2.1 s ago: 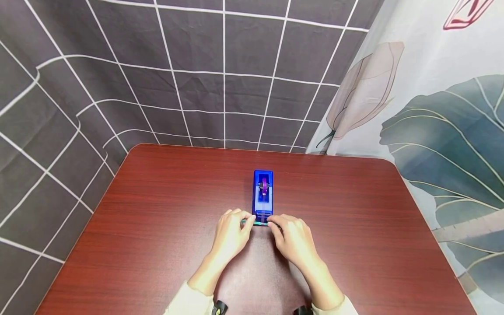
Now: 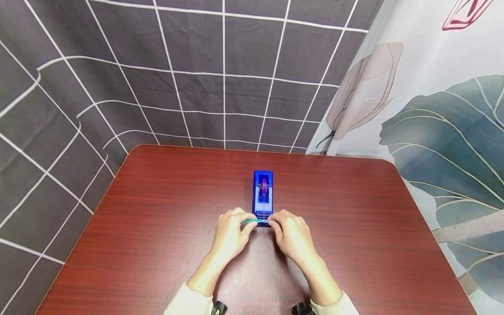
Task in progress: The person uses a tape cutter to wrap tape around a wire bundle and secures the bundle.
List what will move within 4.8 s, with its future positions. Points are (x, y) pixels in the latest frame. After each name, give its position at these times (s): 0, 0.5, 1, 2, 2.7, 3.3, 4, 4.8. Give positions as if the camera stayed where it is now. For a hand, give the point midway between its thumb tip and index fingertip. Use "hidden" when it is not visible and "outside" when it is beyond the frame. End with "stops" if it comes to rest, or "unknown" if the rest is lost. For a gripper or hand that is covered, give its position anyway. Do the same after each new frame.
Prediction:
green wire bundle: (262, 221) (262, 220) (263, 220) (263, 220) (262, 229) (263, 234) stops
right hand: (273, 223) (273, 223) (272, 221) (274, 221) (273, 231) (274, 236) stops

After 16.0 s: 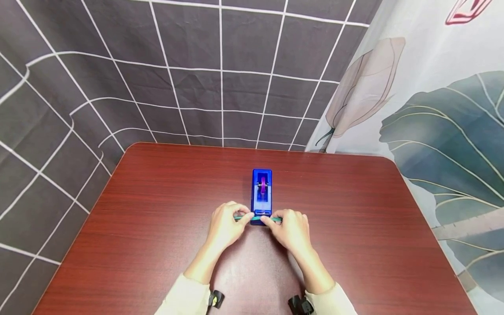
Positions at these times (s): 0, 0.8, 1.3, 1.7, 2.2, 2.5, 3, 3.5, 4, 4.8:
green wire bundle: (258, 219) (259, 225) (260, 226) (260, 227) (261, 226) (261, 226) (259, 227) (258, 227) (253, 234) (254, 241)
left hand: (254, 215) (260, 211) (258, 212) (256, 225) (261, 228) (261, 228) (259, 228) (256, 229) (245, 235) (243, 242)
right hand: (269, 223) (270, 226) (270, 230) (269, 230) (268, 229) (267, 230) (265, 230) (263, 231) (266, 236) (270, 245)

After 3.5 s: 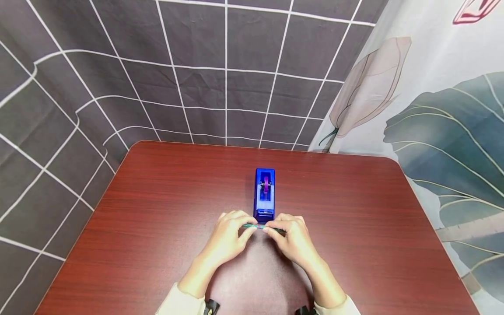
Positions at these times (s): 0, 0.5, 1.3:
green wire bundle: (261, 227) (256, 233) (257, 240)
left hand: (259, 228) (248, 234) (246, 241)
right hand: (267, 231) (269, 236) (273, 244)

